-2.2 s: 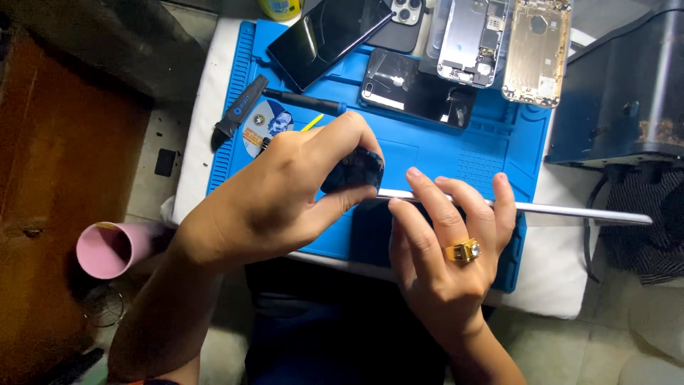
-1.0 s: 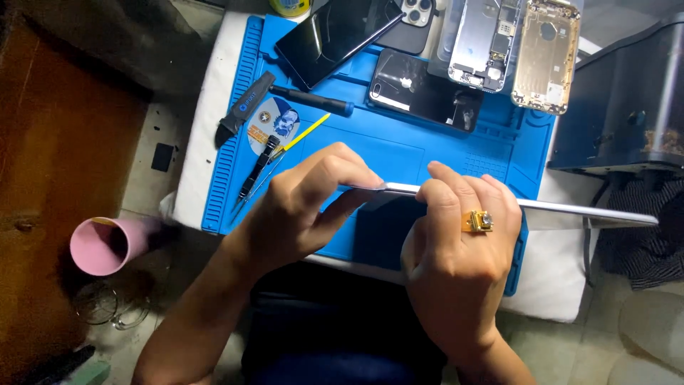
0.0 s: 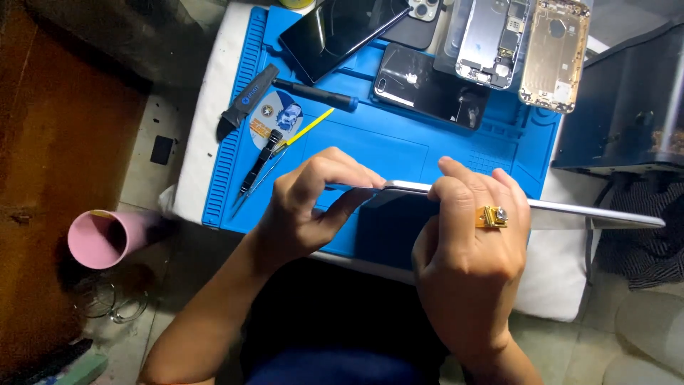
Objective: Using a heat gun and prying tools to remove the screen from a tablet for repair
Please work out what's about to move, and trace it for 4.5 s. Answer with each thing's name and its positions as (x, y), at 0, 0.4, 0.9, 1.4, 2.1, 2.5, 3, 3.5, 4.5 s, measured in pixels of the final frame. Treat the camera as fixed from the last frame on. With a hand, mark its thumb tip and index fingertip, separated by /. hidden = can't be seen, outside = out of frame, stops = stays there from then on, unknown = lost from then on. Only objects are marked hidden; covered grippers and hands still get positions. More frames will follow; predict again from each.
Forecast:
white tablet: (529, 211) (530, 211) (531, 208) (525, 208) (534, 210) (550, 213) (533, 202) (560, 202) (452, 284)
blue plastic pry card: (361, 187) (358, 191) (355, 186) (346, 191) (393, 194) (432, 197) (462, 195) (498, 200) (372, 218)
left hand: (370, 197)/(366, 185) (363, 196)/(358, 188) (369, 196)/(366, 183) (362, 198)/(358, 189) (381, 197)/(384, 184) (424, 198)/(432, 193) (454, 191)/(462, 189) (481, 184)/(494, 192) (383, 229)/(394, 202)
right hand: (459, 221)/(435, 198) (452, 223)/(427, 195) (452, 224)/(425, 191) (445, 219)/(422, 182) (469, 216)/(437, 196) (477, 214)/(446, 195) (555, 212)/(573, 190) (630, 230)/(615, 191) (507, 190)/(502, 203)

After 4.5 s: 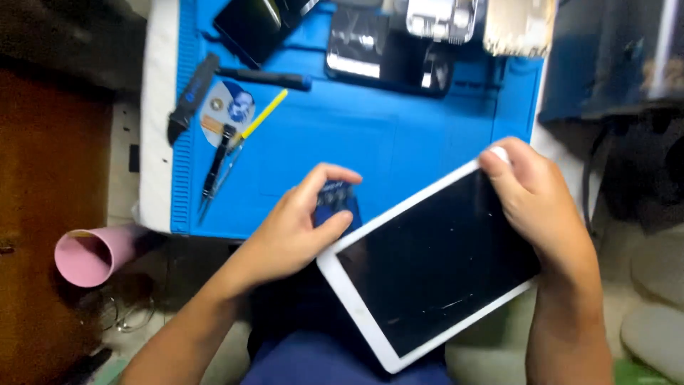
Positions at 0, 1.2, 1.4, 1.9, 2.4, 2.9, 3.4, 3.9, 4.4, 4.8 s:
white tablet: (438, 260) (404, 296) stops
blue plastic pry card: (337, 204) (314, 273) (316, 270) (336, 245) (352, 224) (374, 192) (389, 172) (397, 166) (406, 156) (412, 152)
left hand: (350, 215)/(360, 184) (332, 278)/(331, 251) (333, 274)/(331, 249) (354, 248)/(351, 224) (369, 225)/(366, 202) (391, 196)/(388, 172) (406, 175)/(403, 152) (411, 169)/(410, 147) (416, 163)/(419, 141) (423, 161)/(427, 138)
right hand: (487, 154)/(485, 168) (409, 179)/(429, 202) (410, 179)/(432, 200) (407, 179)/(430, 202) (407, 178)/(430, 202) (405, 179)/(431, 200) (421, 187)/(433, 201) (420, 185)/(407, 201) (417, 185)/(417, 204) (418, 184)/(422, 205)

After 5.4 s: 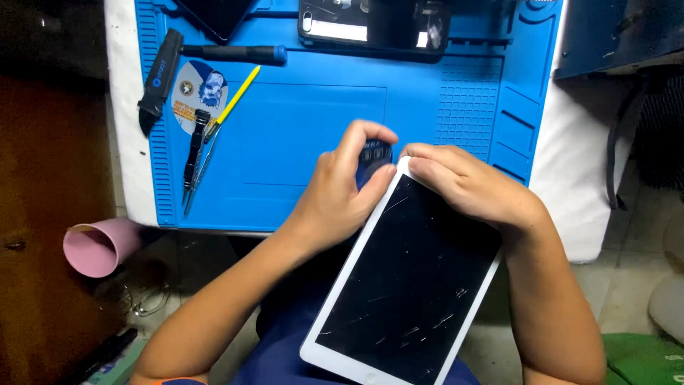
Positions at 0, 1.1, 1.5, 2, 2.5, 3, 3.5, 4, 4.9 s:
white tablet: (402, 282) (402, 278) (400, 283) (394, 277) (422, 279) (392, 273) (371, 285) (370, 288) (363, 291)
blue plastic pry card: (373, 161) (395, 129) (369, 140) (302, 164) (281, 225) (266, 198) (264, 194) (264, 198) (274, 180)
left hand: (390, 166)/(390, 141) (409, 135)/(417, 106) (385, 139)/(386, 115) (320, 157)/(307, 134) (304, 214)/(288, 219) (287, 190)/(267, 186) (281, 182)/(264, 181) (284, 187)/(266, 182) (299, 176)/(283, 166)
right hand: (407, 160)/(419, 184) (413, 155)/(382, 169) (423, 191)/(394, 173) (489, 193)/(464, 191) (447, 140)/(438, 166) (429, 155)/(421, 173) (440, 188)/(428, 198) (464, 203)/(431, 198) (467, 199)/(420, 215)

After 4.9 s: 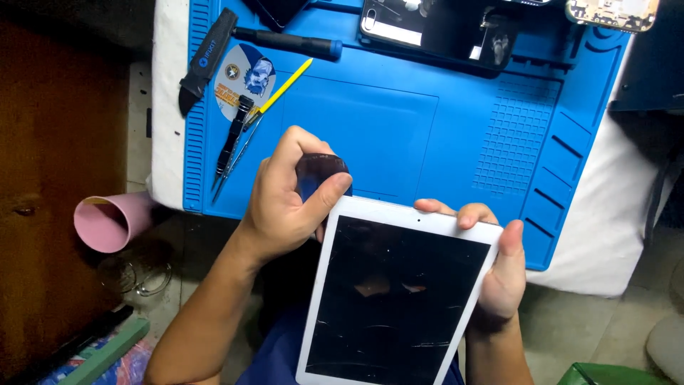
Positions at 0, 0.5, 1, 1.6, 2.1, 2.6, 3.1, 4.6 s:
white tablet: (395, 302) (397, 306) (374, 295) (453, 185) (454, 185) (455, 186) (454, 184) (450, 180)
blue plastic pry card: (321, 178) (336, 172) (284, 173) (311, 211) (325, 205) (317, 206) (329, 175) (310, 222)
left hand: (348, 177)/(331, 164) (359, 190)/(346, 176) (313, 176)/(297, 165) (327, 204)/(315, 201) (334, 206)/(320, 202) (326, 198)/(321, 198) (336, 173)/(330, 169) (319, 210)/(322, 214)
right hand: (516, 220)/(463, 230) (515, 219)/(462, 230) (444, 281)/(436, 245) (478, 118)/(447, 94) (442, 126)/(445, 103) (415, 134)/(422, 98) (415, 132)/(420, 96) (462, 262)/(530, 216)

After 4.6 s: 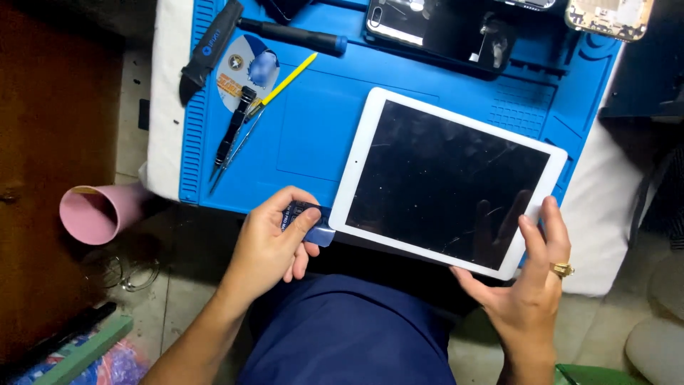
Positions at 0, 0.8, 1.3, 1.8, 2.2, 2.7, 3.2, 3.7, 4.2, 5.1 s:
white tablet: (447, 184) (450, 188) (452, 190) (451, 185) (456, 185) (465, 183) (462, 180) (461, 180) (462, 184) (429, 176)
blue plastic pry card: (308, 222) (317, 234) (314, 229) (312, 223) (318, 226) (319, 234) (319, 234) (318, 236) (320, 233) (209, 68)
white-bordered tablet front glass: hidden hidden hidden hidden hidden hidden hidden hidden (461, 178) (493, 162)
left hand: (317, 210)/(319, 214) (322, 217)/(325, 220) (318, 213)/(322, 216) (319, 212)/(322, 209) (326, 214)/(330, 213) (332, 221)/(340, 217) (330, 222)/(339, 218) (329, 225)/(339, 218) (329, 224)/(339, 215) (192, 86)/(213, 57)
right hand: (456, 265)/(523, 221) (465, 273)/(535, 226) (466, 270)/(545, 240) (457, 266)/(520, 264) (471, 267)/(536, 274) (494, 269)/(559, 278) (490, 263)/(557, 275) (481, 265)/(549, 277) (497, 260)/(539, 269) (634, 208)/(639, 161)

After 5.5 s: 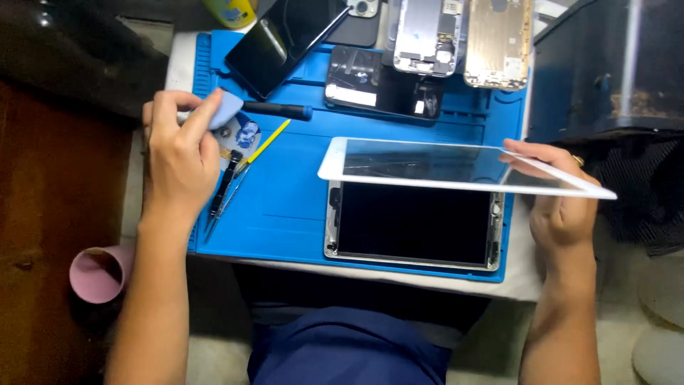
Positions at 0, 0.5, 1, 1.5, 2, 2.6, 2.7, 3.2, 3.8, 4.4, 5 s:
blue plastic pry card: (217, 110) (232, 118) stops
white-bordered tablet front glass: (444, 166) (441, 142) (419, 92) (406, 80) (404, 81) (409, 85) (409, 83) (411, 76) stops
left hand: (197, 129)/(217, 90) (321, 139)/(337, 118) (310, 99)/(322, 92) (302, 94)/(315, 83) (303, 98)/(315, 75) (304, 112)/(308, 102) (303, 115)/(307, 106) (305, 117)/(312, 94) (307, 117)/(309, 95) (245, 132)/(259, 125) (311, 205)/(312, 204)
right hand: (553, 179)/(514, 148) (545, 156)/(507, 147) (501, 138)/(497, 130) (496, 140)/(501, 121) (497, 141)/(499, 123) (492, 144)/(501, 135) (491, 145)/(502, 134) (492, 143)/(499, 125) (493, 145)/(497, 125) (517, 145)/(510, 130) (569, 238)/(595, 229)

